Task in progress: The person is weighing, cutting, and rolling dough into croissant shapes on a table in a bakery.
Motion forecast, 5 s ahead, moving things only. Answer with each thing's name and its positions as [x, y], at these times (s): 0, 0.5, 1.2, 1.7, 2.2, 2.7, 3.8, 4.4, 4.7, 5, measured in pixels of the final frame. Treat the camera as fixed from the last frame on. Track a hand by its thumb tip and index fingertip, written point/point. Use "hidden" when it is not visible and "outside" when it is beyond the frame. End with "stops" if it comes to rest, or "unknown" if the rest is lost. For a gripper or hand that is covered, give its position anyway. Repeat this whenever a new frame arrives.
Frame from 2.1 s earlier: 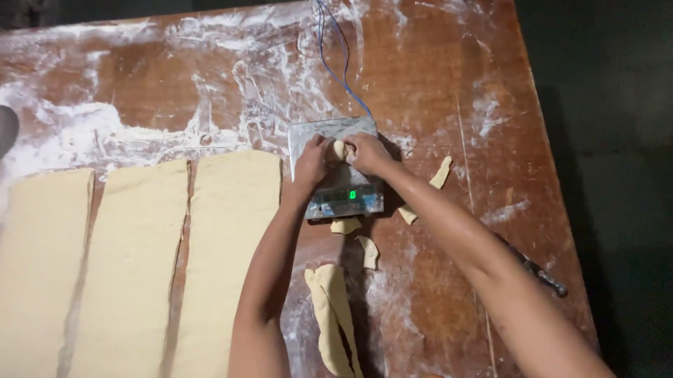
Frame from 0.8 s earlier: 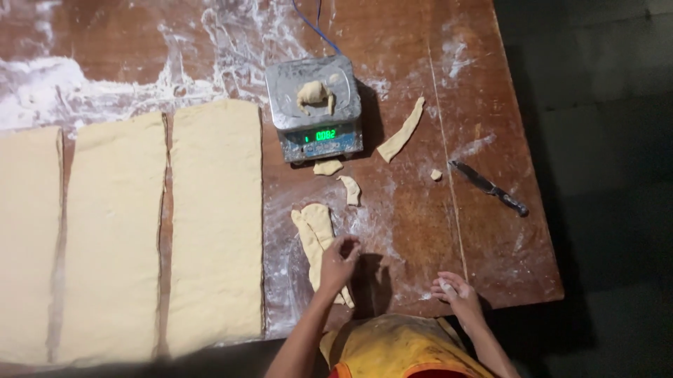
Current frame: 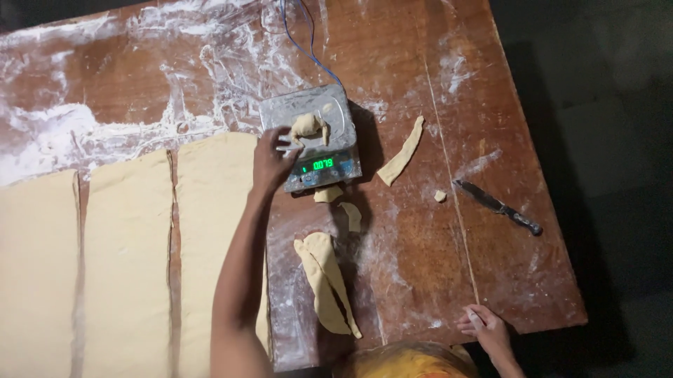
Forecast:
small rolled croissant: [307, 125] [308, 128] [473, 114] [476, 115] [468, 110] stops
narrow dough strip: [405, 153] [405, 153] [405, 153] [405, 153] [414, 147] [427, 156] [418, 255] [405, 159] [383, 166] [383, 166]
large triangular piece of croissant dough: [330, 271] [330, 271] [330, 271] [330, 271] [330, 271] [330, 271] [330, 271] [330, 271] [330, 271] [344, 278]
left hand: [299, 148]/[289, 129] [316, 134]/[307, 111] [462, 126]/[468, 108] [459, 137]/[452, 125] [427, 135]/[417, 123] [442, 165]/[430, 155] [399, 249]/[394, 235] [334, 297]/[323, 291] [323, 233]/[312, 220] [345, 255]/[345, 247]
right hand: [469, 309]/[465, 307] [472, 307]/[465, 308] [522, 150]/[521, 147] [484, 128]/[484, 121] [514, 175]/[515, 164] [484, 215]/[503, 185] [431, 293]/[425, 288] [421, 178]/[413, 178] [416, 225]/[412, 220] [399, 282]/[400, 265]

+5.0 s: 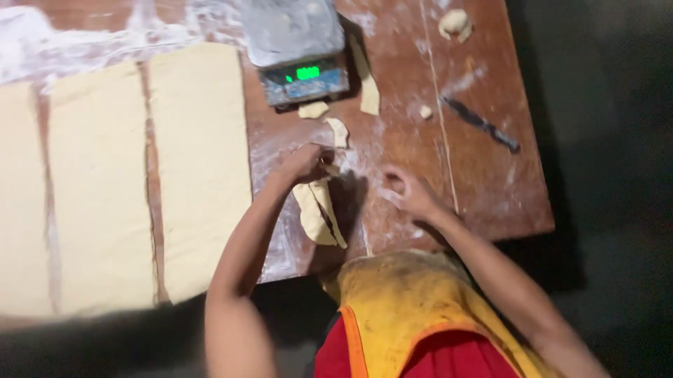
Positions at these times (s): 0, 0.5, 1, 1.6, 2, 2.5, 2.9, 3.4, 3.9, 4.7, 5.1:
large triangular piece of croissant dough: [325, 191] [357, 171] [452, 183] [426, 188] [416, 188] [412, 190] [423, 188] [430, 186] [457, 178] [428, 186] [434, 187]
black-handled knife: [482, 124] [482, 124] [482, 124] [482, 124] [482, 124] [482, 124] [482, 124] [482, 124] [482, 124] [482, 124] [485, 146]
left hand: [325, 166]/[326, 159] [359, 197]/[365, 152] [397, 202]/[405, 201] [346, 176]/[341, 164] [346, 196]/[337, 180] [291, 170]/[287, 165] [279, 145]/[262, 126] [413, 182]/[415, 155] [440, 209]/[444, 192] [368, 170]/[365, 164] [480, 210]/[469, 206]
right hand: [380, 186]/[381, 171] [363, 179]/[357, 163] [482, 170]/[481, 160] [473, 191]/[479, 175] [462, 204]/[465, 195] [458, 197]/[455, 179] [459, 197]/[463, 180] [445, 188]/[449, 182] [464, 171]/[455, 159] [495, 159]/[499, 144] [504, 160]/[502, 153]

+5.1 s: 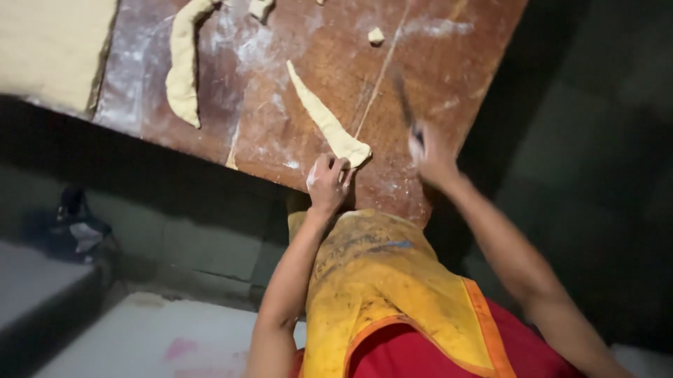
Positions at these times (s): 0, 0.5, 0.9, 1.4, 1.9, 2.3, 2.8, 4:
large triangular piece of croissant dough: [330, 125] [331, 125] [332, 127] [325, 127] [327, 132] [329, 130] [325, 126] [331, 151]
black-handled knife: [408, 113] [381, 181] [417, 159] [415, 94] stops
left hand: [354, 172]/[345, 161] [350, 167]/[343, 164] [348, 170]/[337, 158] [332, 172]/[327, 165] [350, 189]/[337, 165] [348, 178]/[321, 151] [341, 167]/[327, 143] [343, 187]/[347, 176]
right hand: [413, 138]/[417, 130] [395, 201]/[403, 195] [420, 181]/[426, 173] [358, 164]/[356, 148] [356, 188]/[351, 159] [351, 178]/[348, 144] [345, 156]/[336, 128] [298, 88]/[291, 74]

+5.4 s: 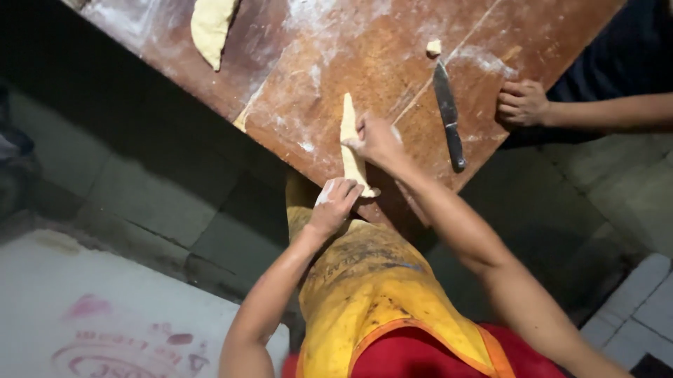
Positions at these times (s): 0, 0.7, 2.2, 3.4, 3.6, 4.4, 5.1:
large triangular piece of croissant dough: [353, 161] [355, 131] [350, 119] stops
left hand: [353, 200]/[359, 185] [351, 171]/[358, 157] [352, 165]/[330, 122] [358, 154]/[362, 140] [353, 157]/[357, 146] [346, 161]/[345, 138] [354, 155]/[354, 135]
right hand: [346, 137]/[360, 128] [365, 120]/[383, 88] [358, 162]/[371, 121] [344, 81]/[345, 69] [333, 62]/[338, 56] [365, 57]/[368, 47] [347, 50]/[336, 35]

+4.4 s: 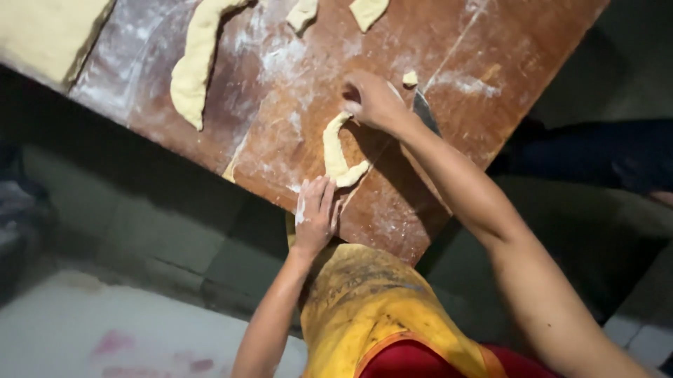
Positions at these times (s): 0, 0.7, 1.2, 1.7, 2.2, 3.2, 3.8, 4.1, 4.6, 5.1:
large triangular piece of croissant dough: [336, 163] [336, 160] [335, 160] [336, 159] [335, 154] [333, 127] [338, 138] [334, 141] [334, 137] [329, 122]
left hand: [338, 199]/[333, 178] [344, 192]/[341, 174] [337, 200]/[334, 181] [347, 194]/[320, 162] [340, 191]/[311, 153] [334, 149]/[315, 114] [340, 155]/[333, 131] [339, 171]/[322, 143] [332, 176]/[315, 147] [334, 159]/[307, 122]
right hand: [343, 95]/[346, 85] [326, 88]/[313, 75] [349, 94]/[345, 85] [349, 198]/[354, 158] [350, 184]/[357, 143] [346, 107]/[345, 83] [318, 99]/[313, 86] [322, 94]/[323, 87] [349, 86]/[342, 83] [345, 159]/[351, 115]

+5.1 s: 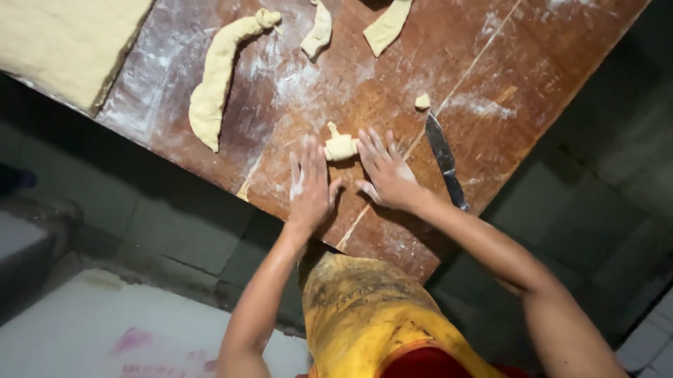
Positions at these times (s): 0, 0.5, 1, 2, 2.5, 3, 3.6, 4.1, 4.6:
large triangular piece of croissant dough: [340, 148] [335, 135] [329, 131] [329, 101] outside outside outside outside outside
left hand: [344, 182]/[318, 147] [337, 168]/[307, 133] [321, 146]/[305, 129] [323, 105]/[317, 91] outside outside [316, 117]/[326, 97] outside outside
right hand: [355, 182]/[362, 140] [353, 163]/[356, 122] [342, 139]/[345, 127] [332, 114]/[339, 105] outside [381, 12]/outside [370, 195]/[376, 187] [370, 201]/[376, 194] [370, 199]/[376, 193]

